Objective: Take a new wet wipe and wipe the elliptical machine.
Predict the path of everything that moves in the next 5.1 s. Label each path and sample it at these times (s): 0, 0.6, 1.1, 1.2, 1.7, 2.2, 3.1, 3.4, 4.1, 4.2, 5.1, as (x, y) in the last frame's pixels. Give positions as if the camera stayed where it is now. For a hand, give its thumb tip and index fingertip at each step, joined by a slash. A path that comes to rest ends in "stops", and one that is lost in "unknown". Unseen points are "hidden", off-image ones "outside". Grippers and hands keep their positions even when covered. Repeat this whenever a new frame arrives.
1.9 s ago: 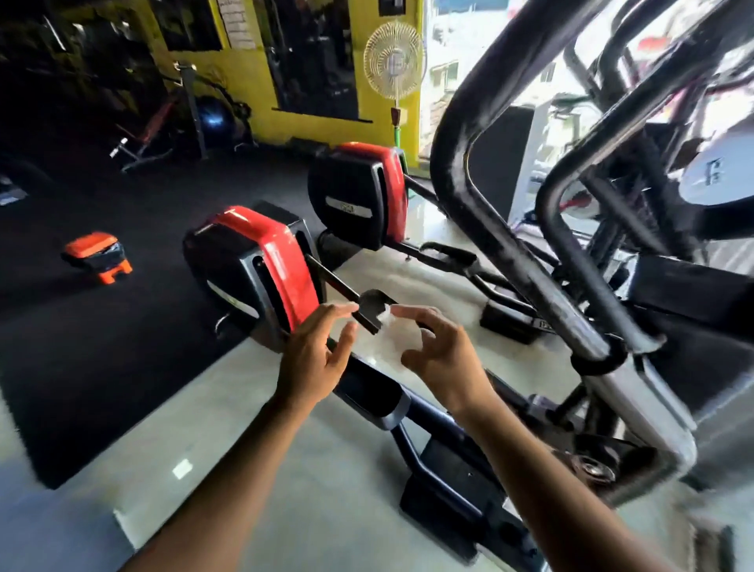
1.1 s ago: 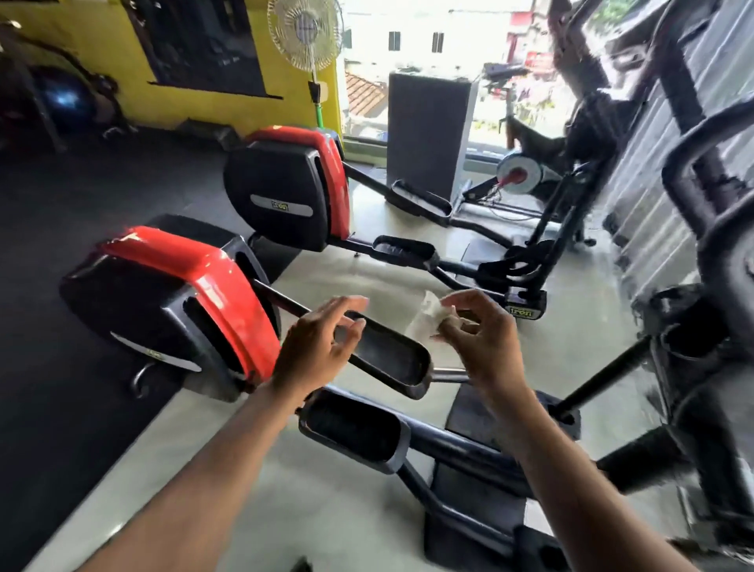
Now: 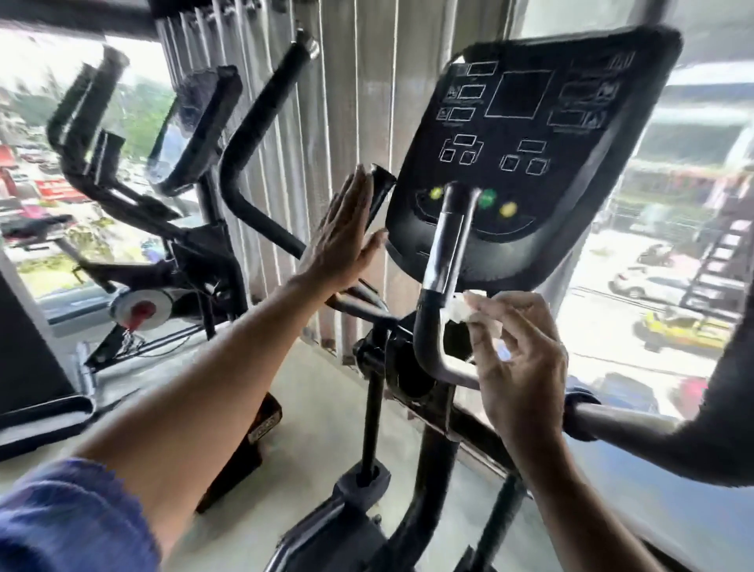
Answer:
white wet wipe: (463, 308) (463, 206) (451, 242) (445, 207) (429, 240) (483, 214) (467, 233) (453, 295) (437, 181) (437, 195) (440, 307)
right hand: (473, 322)/(467, 299) (481, 210)/(470, 198) (464, 242)/(453, 227) (457, 208)/(450, 199) (437, 240)/(434, 247) (493, 222)/(471, 216) (471, 231)/(454, 236) (449, 298)/(431, 302) (452, 190)/(447, 193) (450, 194)/(453, 194) (460, 314)/(450, 304)

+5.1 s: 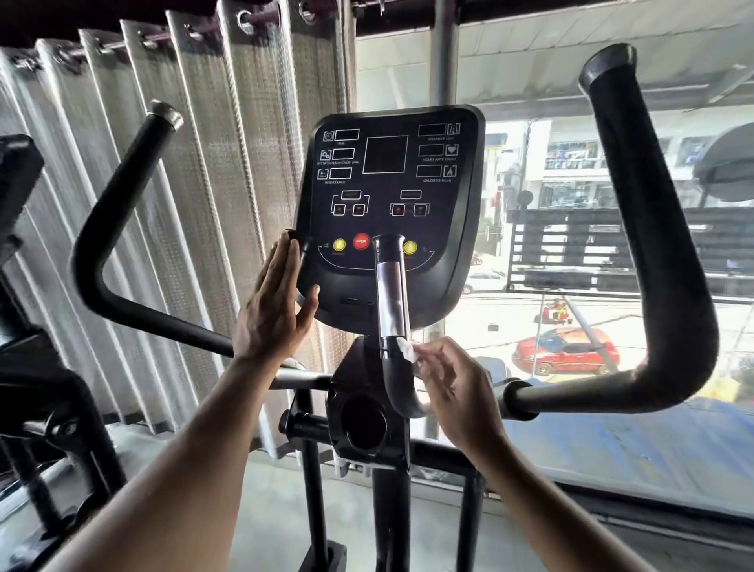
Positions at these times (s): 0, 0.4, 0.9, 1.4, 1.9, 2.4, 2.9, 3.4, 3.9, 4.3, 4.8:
white wet wipe: (406, 350) (371, 339) (392, 319) (418, 408) outside hidden hidden hidden hidden hidden hidden
left hand: (311, 284)/(287, 241) (301, 281)/(287, 241) (295, 281)/(285, 238) (316, 341)/(290, 295) outside unknown
right hand: (425, 351)/(416, 345) (382, 347)/(366, 338) (400, 315)/(390, 303) (423, 389)/(409, 383) outside unknown

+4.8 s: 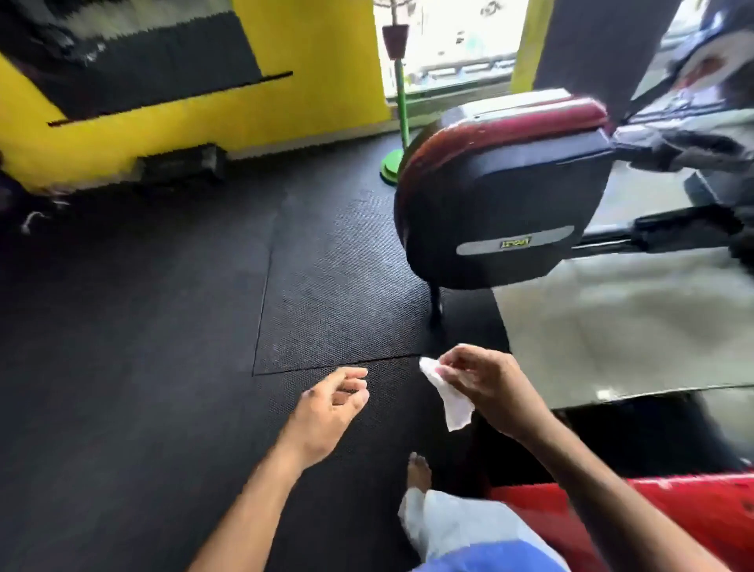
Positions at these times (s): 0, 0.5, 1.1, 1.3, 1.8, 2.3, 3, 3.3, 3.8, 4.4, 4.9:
white wet wipe: (449, 394) (529, 214) (724, 165) outside outside outside hidden hidden hidden hidden hidden
left hand: (366, 387)/(372, 370) (465, 216)/(475, 206) (658, 135)/(672, 130) (753, 144)/outside outside outside unknown
right hand: (436, 366)/(441, 369) (533, 204)/(536, 207) (746, 161)/(751, 154) outside outside outside unknown

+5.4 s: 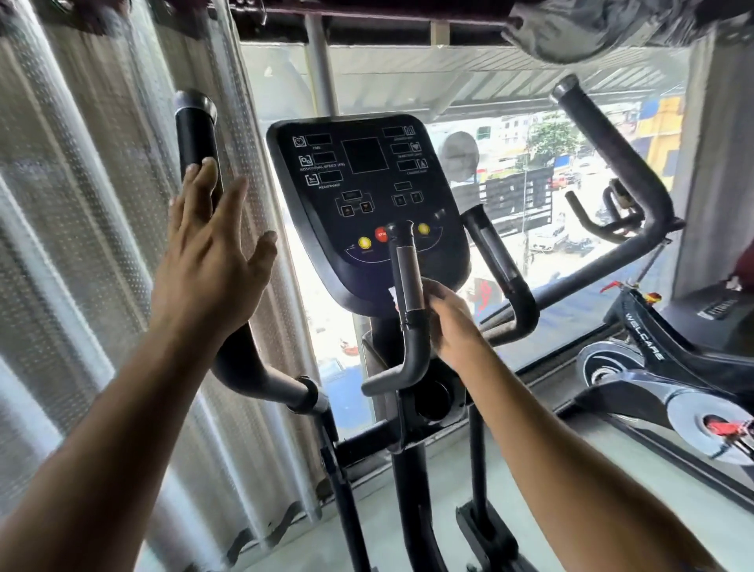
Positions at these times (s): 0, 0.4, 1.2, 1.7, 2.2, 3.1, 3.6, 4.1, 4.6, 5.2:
white wet wipe: (396, 297) (421, 262) (380, 239) (421, 272) (414, 247) (404, 323) (359, 255) (169, 114) (178, 248) (191, 160)
left hand: (268, 232)/(234, 175) (263, 233)/(224, 172) (257, 235)/(215, 174) (252, 231)/(226, 185) (256, 229)/(233, 188) (226, 239)/(170, 174) (244, 269)/(187, 199) (265, 321)/(204, 256) (263, 347)/(210, 283) (255, 349)/(207, 291)
right hand: (421, 303)/(409, 293) (420, 265)/(412, 257) (378, 239)/(381, 242) (412, 274)/(395, 277) (417, 244)/(411, 240) (405, 324)/(406, 323) (355, 244)/(346, 234) (175, 111)/(169, 108) (198, 247)/(186, 243) (222, 176)/(207, 169)

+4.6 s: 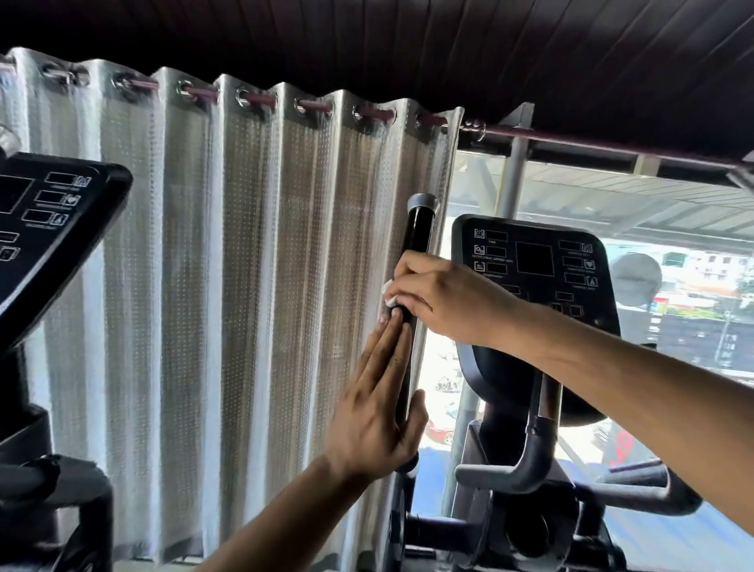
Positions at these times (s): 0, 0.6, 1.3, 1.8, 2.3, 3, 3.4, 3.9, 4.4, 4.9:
white wet wipe: (389, 294) (417, 239) (436, 226) (433, 241) (429, 260) (407, 212) (445, 212) (418, 218) (401, 265) (406, 258)
right hand: (402, 298)/(394, 292) (432, 254)/(424, 247) (417, 233)/(413, 231) unknown

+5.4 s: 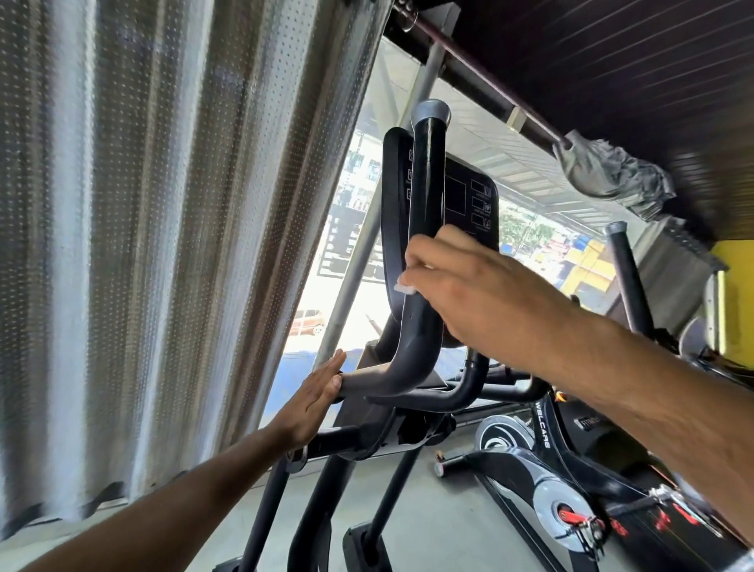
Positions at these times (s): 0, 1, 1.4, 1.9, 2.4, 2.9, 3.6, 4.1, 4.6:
white wet wipe: (404, 285) (408, 256) (429, 305) (431, 289) (425, 283) (355, 436) (345, 393) (336, 395) (393, 385)
left hand: (340, 377)/(346, 353) (425, 157)/(441, 126) (450, 176)/(463, 163) (468, 178)/(461, 157) (461, 177)/(453, 146) (455, 260)/(464, 228) (448, 256)/(459, 229) (455, 254)/(466, 232) (458, 259)/(468, 230)
right hand: (442, 281)/(417, 282) (441, 264)/(418, 258) (449, 345)/(411, 313) (450, 303)/(442, 282) (435, 302)/(424, 298) (358, 440)/(368, 432) (343, 402)/(344, 389) (331, 399)/(335, 389) (398, 395)/(396, 377)

